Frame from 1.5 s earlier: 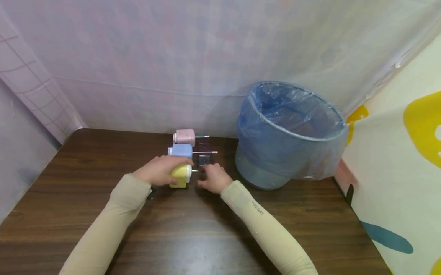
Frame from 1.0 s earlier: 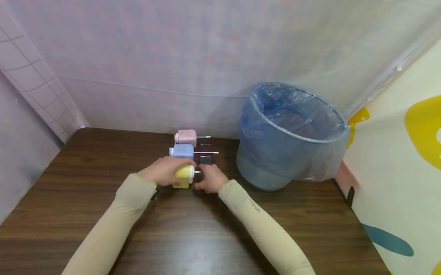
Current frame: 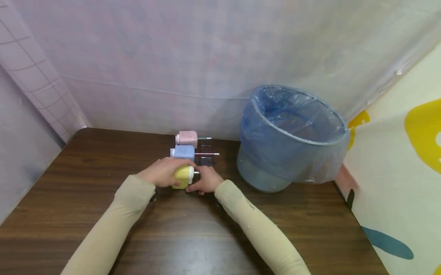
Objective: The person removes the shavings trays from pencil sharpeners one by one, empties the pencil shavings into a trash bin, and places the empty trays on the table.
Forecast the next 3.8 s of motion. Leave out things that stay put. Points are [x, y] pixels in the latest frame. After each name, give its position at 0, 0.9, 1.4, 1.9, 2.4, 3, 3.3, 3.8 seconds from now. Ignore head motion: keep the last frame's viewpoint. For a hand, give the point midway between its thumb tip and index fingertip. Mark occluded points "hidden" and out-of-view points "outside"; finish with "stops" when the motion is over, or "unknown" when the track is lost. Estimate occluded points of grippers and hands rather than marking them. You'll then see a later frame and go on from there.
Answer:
translucent yellow shavings tray: hidden hidden [193, 181] [197, 181] [204, 179] [213, 172] [220, 161] [250, 125]
right hand: [186, 182] [189, 180] [192, 181] [199, 180] [207, 179] [217, 173] [223, 164] [253, 128]

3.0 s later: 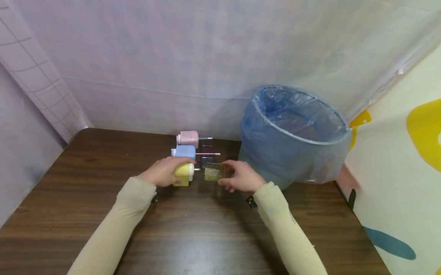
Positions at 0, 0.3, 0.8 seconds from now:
translucent yellow shavings tray: [214, 172] [220, 161] [251, 124]
right hand: [218, 173] [223, 164] [253, 128]

